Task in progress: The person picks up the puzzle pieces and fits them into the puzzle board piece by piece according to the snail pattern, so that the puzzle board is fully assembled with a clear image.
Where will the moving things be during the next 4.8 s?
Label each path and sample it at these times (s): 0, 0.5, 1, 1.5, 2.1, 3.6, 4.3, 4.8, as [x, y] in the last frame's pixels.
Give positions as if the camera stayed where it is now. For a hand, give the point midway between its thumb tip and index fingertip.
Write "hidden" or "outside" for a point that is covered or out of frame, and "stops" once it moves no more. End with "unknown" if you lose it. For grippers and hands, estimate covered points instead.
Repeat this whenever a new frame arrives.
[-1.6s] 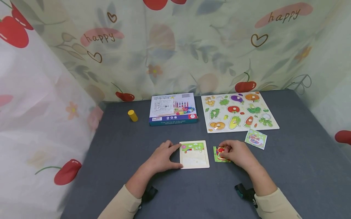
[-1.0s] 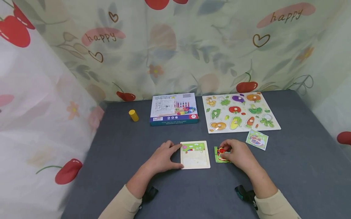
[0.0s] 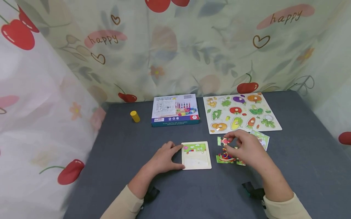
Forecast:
green jigsaw edge piece with red shell patch: [223, 141] [223, 135] [208, 136] [195, 140] [187, 149] [189, 155] stops
right hand: [223, 142] [222, 137] [209, 137] [196, 141] [187, 148] [189, 154] [189, 155] [191, 149]

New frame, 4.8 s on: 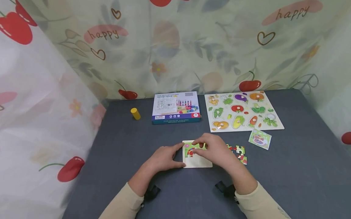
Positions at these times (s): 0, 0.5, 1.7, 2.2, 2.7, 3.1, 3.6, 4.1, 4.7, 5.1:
red striped snail shell centre jigsaw piece: [230, 148] [230, 148] [230, 148] [229, 149] [230, 149] [231, 151] [231, 147] [228, 140] [216, 137] [205, 141]
right hand: [192, 147] [206, 140] [229, 144] [225, 148] [226, 149] [228, 150] [228, 146] [226, 140] [214, 136] [203, 140]

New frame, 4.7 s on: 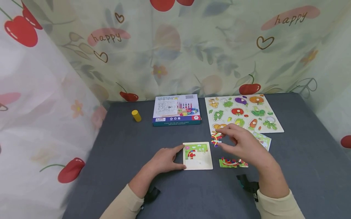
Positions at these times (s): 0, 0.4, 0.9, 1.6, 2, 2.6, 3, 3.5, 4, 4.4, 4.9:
red striped snail shell centre jigsaw piece: [217, 139] [205, 143] [196, 151] [197, 154] stops
right hand: [215, 138] [203, 141] [196, 149] [196, 152] [196, 153] [197, 155] [197, 155] [199, 151] [210, 143] [222, 141] [236, 141]

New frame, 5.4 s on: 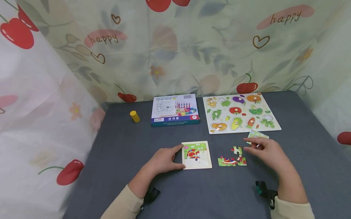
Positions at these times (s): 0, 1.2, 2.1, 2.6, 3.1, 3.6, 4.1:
green jigsaw edge piece with snail head: [237, 150] [237, 151] [238, 149] [239, 145] [240, 136] [234, 133] [222, 135]
right hand: [241, 143] [237, 149] [238, 149] [240, 143] [243, 134] [236, 130] [224, 131]

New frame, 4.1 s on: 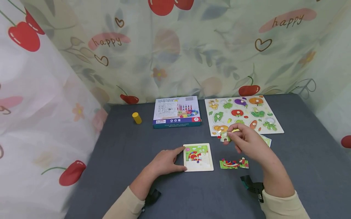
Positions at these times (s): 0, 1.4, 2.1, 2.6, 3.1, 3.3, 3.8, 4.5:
green jigsaw edge piece with snail head: [224, 137] [204, 155] stops
right hand: [225, 133] [205, 152] [205, 155] [205, 156] [202, 155] [202, 155] [202, 155] [207, 147]

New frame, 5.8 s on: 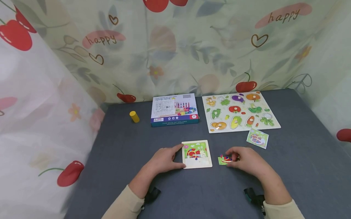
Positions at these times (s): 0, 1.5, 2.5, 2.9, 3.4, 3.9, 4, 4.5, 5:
green jigsaw corner piece with shell stripes: [223, 161] [222, 159] [226, 153] [227, 145] [217, 141] [197, 145] [193, 147] [192, 153] [189, 161]
right hand: [224, 158] [222, 158] [225, 153] [227, 148] [217, 144] [198, 146] [195, 148] [189, 154] [189, 158]

